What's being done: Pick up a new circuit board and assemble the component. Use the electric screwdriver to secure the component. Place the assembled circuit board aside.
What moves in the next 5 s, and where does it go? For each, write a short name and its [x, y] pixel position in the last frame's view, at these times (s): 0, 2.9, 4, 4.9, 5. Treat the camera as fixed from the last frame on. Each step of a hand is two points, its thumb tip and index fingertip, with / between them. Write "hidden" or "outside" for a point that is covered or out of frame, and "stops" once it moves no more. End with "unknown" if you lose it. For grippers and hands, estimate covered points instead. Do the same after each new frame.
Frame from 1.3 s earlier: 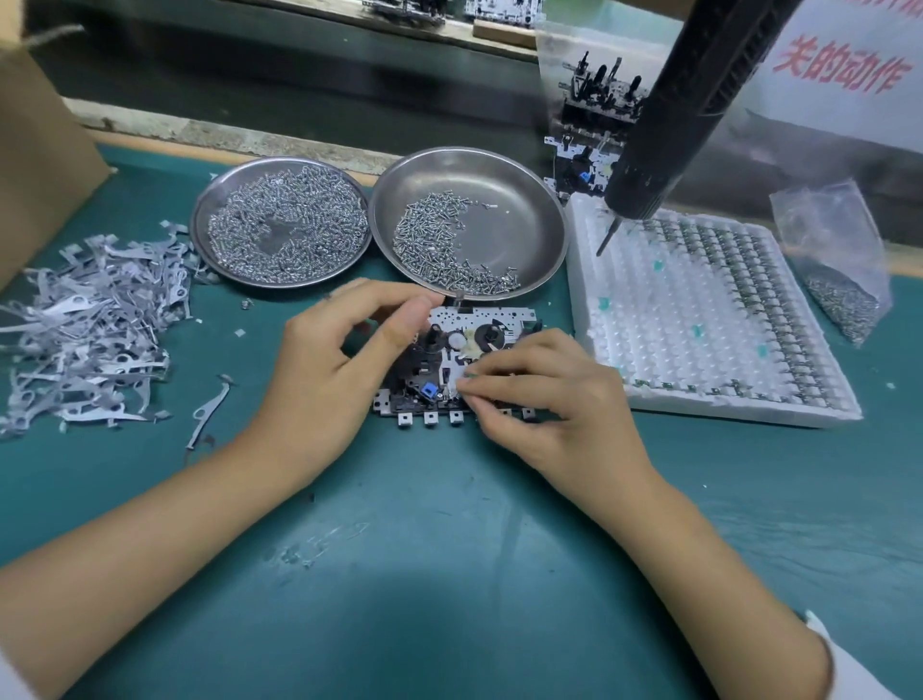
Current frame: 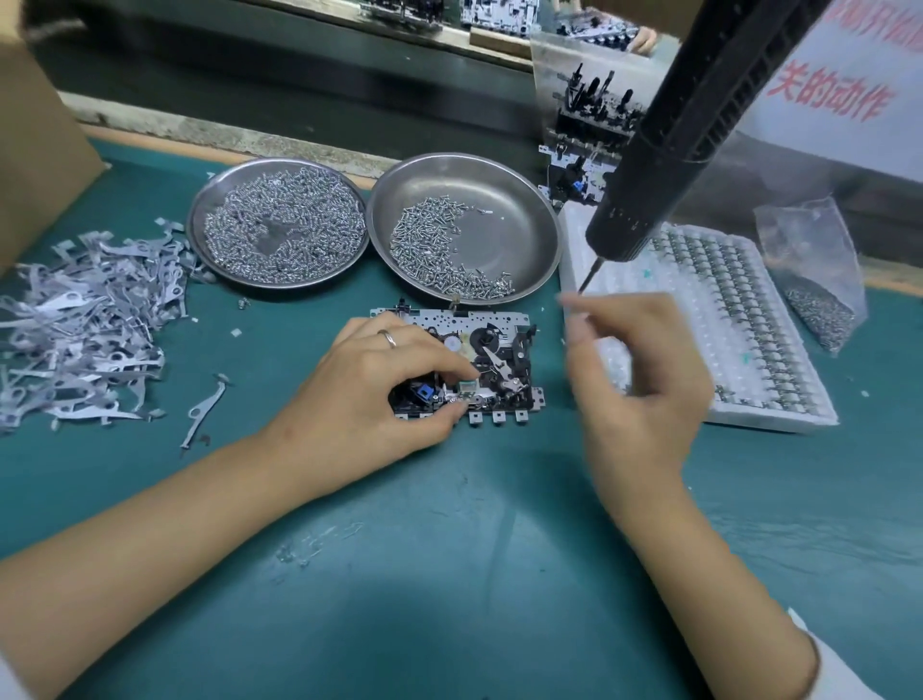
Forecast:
black and silver circuit board: [459, 367] [439, 368] [500, 477] outside outside
black electric screwdriver: [692, 123] [659, 160] outside stops
left hand: [469, 406]/[474, 372] [464, 406]/[476, 373] [380, 278]/[412, 260] [507, 187]/[514, 176] [546, 167]/[539, 158]
right hand: [556, 325]/[552, 299] [551, 192]/[599, 186] [406, 511]/[412, 482] [507, 358]/[484, 314] [509, 347]/[492, 289]

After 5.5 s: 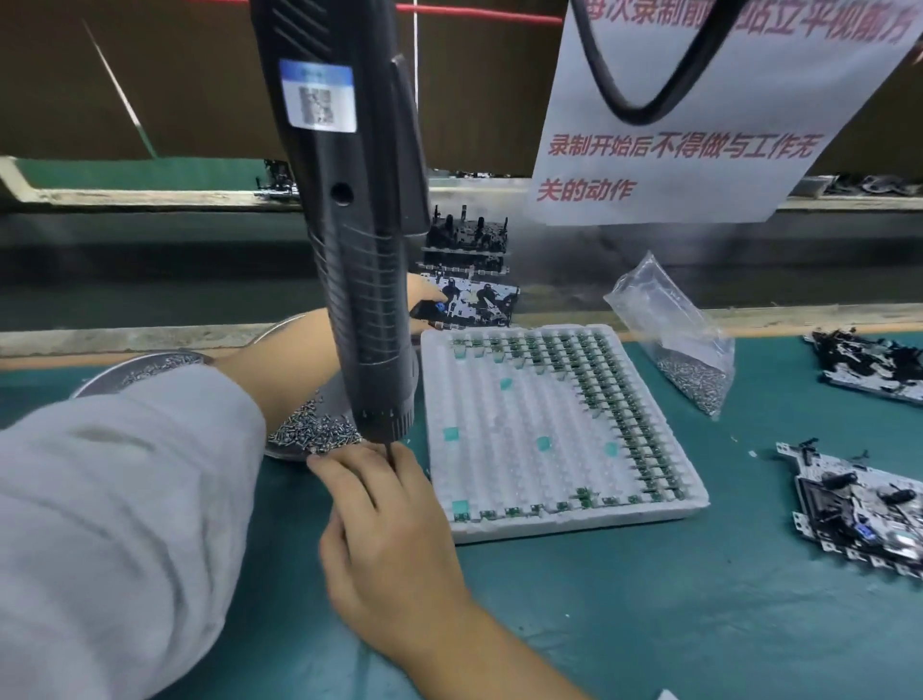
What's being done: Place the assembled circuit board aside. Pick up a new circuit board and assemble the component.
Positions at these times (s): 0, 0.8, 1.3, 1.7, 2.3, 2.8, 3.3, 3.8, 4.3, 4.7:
black and silver circuit board: [408, 304] [263, 323] [306, 541] [307, 520] [297, 530] stops
thin grey metal lever: outside outside outside [8, 678] [300, 511] [295, 529] [302, 542] [314, 539] [304, 548] [301, 545]
right hand: [343, 503]/[326, 450] [369, 497]/[355, 451] [264, 624]/[255, 563] [277, 576]/[280, 536] [331, 518]/[306, 498] [315, 529]/[298, 509] [312, 558]/[295, 524] [330, 545]/[328, 547] [345, 499]/[329, 500] [340, 500]/[325, 502]

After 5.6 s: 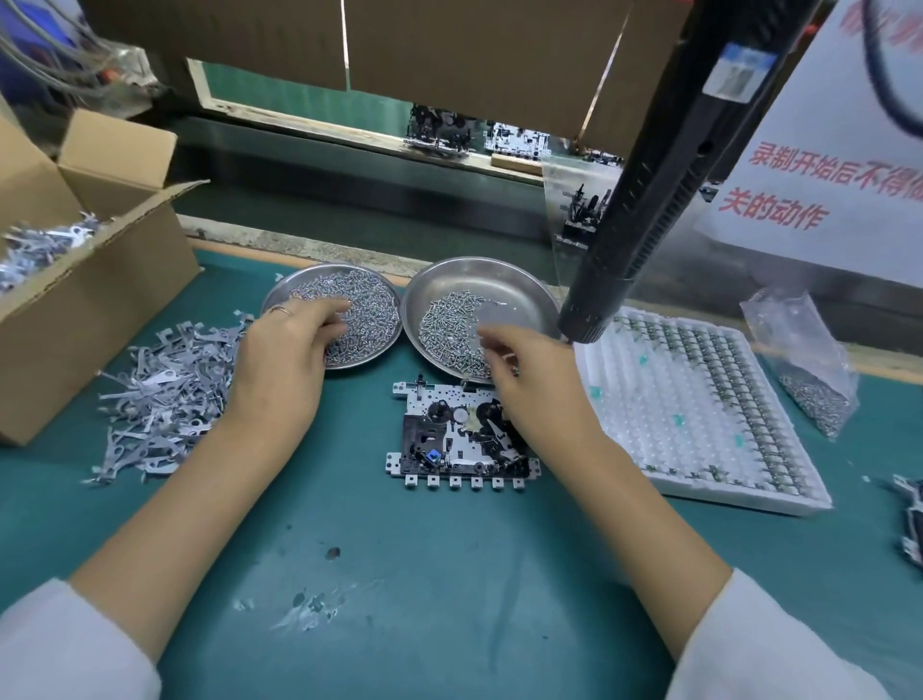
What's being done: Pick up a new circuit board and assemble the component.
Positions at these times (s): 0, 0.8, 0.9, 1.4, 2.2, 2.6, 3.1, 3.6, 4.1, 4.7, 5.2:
left hand: [325, 326]/[341, 301] [342, 325]/[352, 310] [349, 329]/[364, 311] [410, 346]/[418, 342] [461, 370]/[470, 357] [472, 383]/[482, 368] [481, 397]/[486, 380] [491, 404]/[497, 391] [495, 407]/[492, 378] [494, 408]/[487, 377] [470, 386]/[478, 370]
right hand: [491, 350]/[476, 325] [504, 355]/[490, 344] [506, 355]/[489, 344] [500, 348]/[489, 338] [511, 392]/[497, 374] [536, 385]/[518, 375] [526, 386]/[526, 401] [509, 404]/[509, 407] [507, 401]/[502, 386] [496, 408]/[487, 391] [584, 372]/[582, 359]

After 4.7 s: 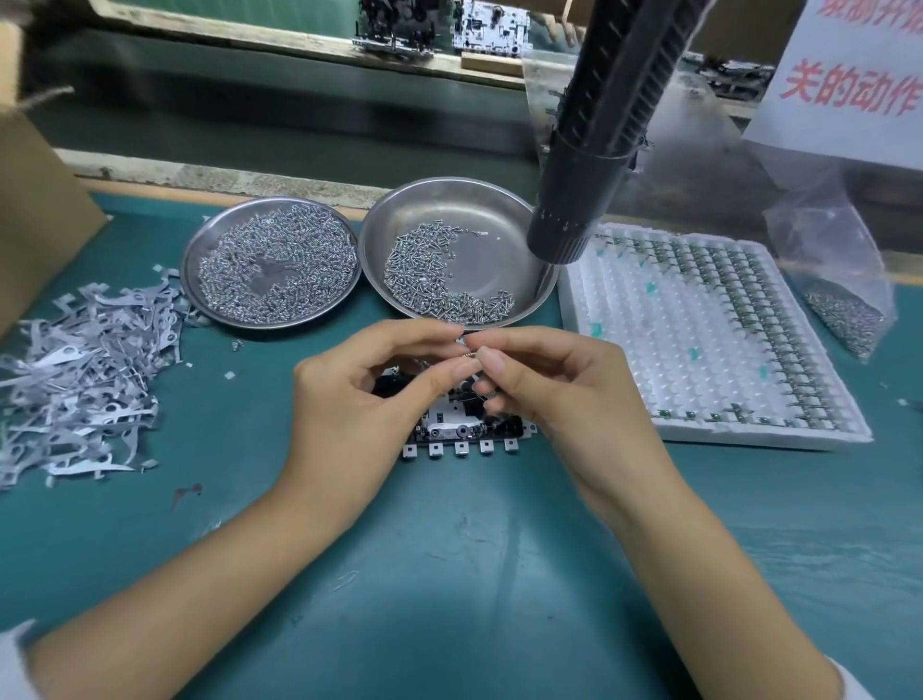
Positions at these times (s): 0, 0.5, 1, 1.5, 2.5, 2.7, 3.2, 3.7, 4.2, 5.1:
small green and silver component: hidden hidden hidden hidden [475, 347] [479, 347] [480, 352] [471, 385] [447, 411] [448, 417]
left hand: [474, 362]/[462, 324] [443, 337]/[450, 316] [441, 330]/[444, 313] [448, 339]/[449, 316] [463, 357]/[465, 328] [469, 359]/[472, 330] [475, 361]/[483, 336] [481, 392]/[469, 341] [399, 337]/[421, 336] [451, 434]/[461, 383]
right hand: [478, 360]/[464, 340] [584, 307]/[581, 291] [602, 236]/[606, 229] [615, 215]/[610, 230] [485, 365]/[483, 337] [484, 364]/[482, 336] [482, 361]/[478, 327] [472, 393]/[465, 363] [449, 426]/[442, 413] [461, 428]/[442, 415]

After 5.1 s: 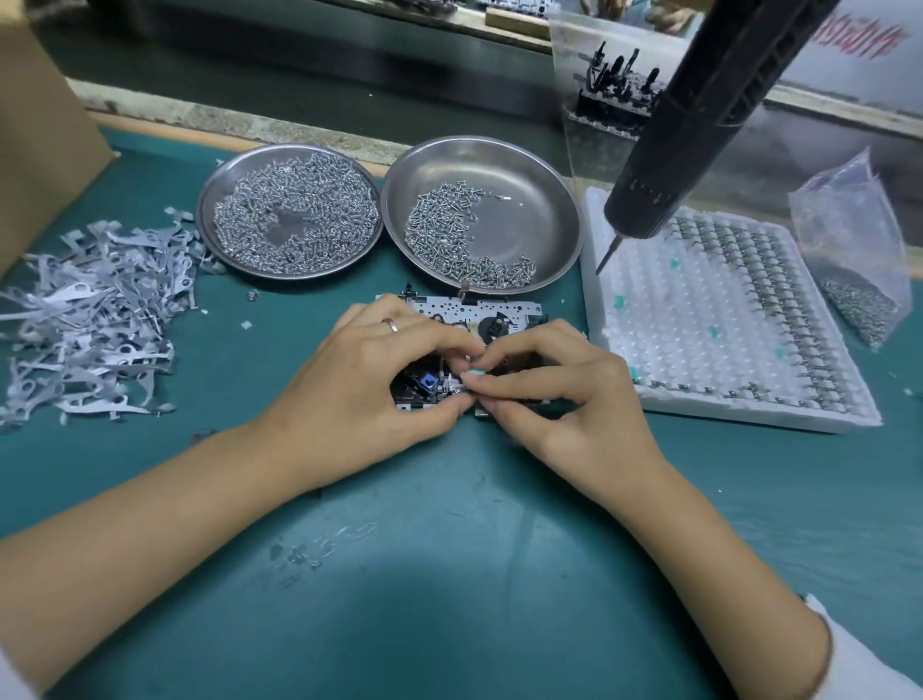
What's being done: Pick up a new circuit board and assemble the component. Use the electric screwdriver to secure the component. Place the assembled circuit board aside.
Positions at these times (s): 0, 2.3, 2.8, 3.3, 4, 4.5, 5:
black and silver circuit board: [467, 358] [458, 356] [458, 357] [461, 361] [763, 547] outside outside
black electric screwdriver: [704, 108] [703, 162] [676, 145] outside stops
left hand: [474, 394]/[485, 345] [477, 394]/[479, 370] [470, 394]/[479, 365] [419, 288]/[437, 266] [388, 277]/[421, 261] [352, 266]/[373, 248] [427, 273]/[442, 248]
right hand: [481, 390]/[463, 376] [544, 208]/[566, 177] [522, 201]/[599, 164] [440, 372]/[438, 321] [687, 584]/[679, 561] [883, 569]/[870, 528] [673, 414]/[665, 380]

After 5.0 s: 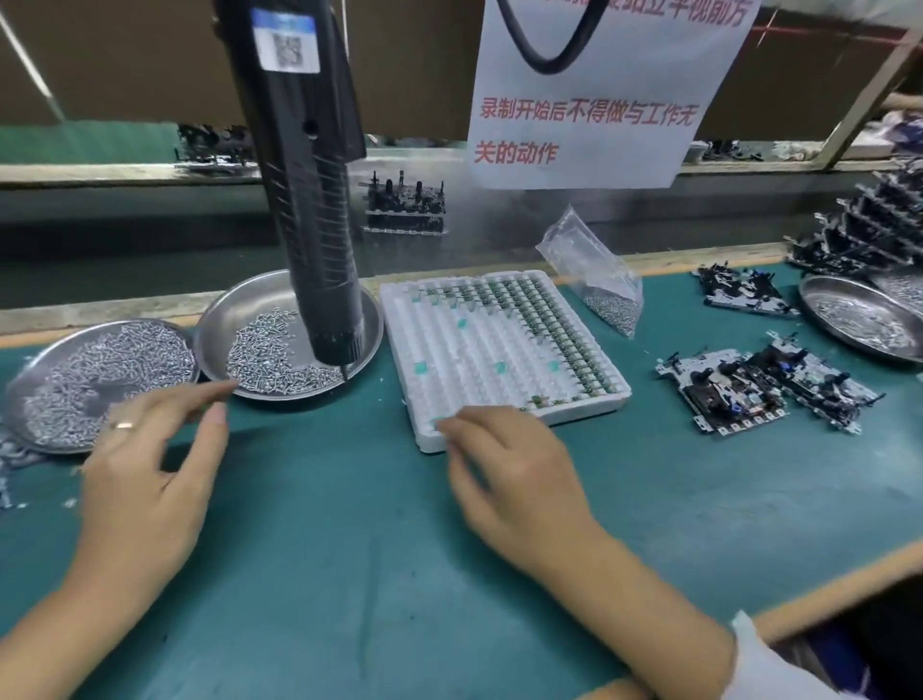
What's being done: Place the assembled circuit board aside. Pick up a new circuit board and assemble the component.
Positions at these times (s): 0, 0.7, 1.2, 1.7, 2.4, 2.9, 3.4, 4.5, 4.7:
black and silver circuit board: [404, 202] hidden hidden [344, 182] [279, 484] [279, 464] [274, 469] [247, 496] [247, 496]
thin grey metal lever: hidden hidden hidden hidden hidden outside outside [260, 447] [288, 439]
right hand: [463, 445]/[450, 420] [346, 426]/[332, 386] [346, 423]/[334, 388] [353, 414]/[339, 375] [284, 539]/[267, 486] [300, 507]/[276, 461] [300, 508]/[277, 469] [292, 455]/[271, 423] [311, 443]/[289, 433]

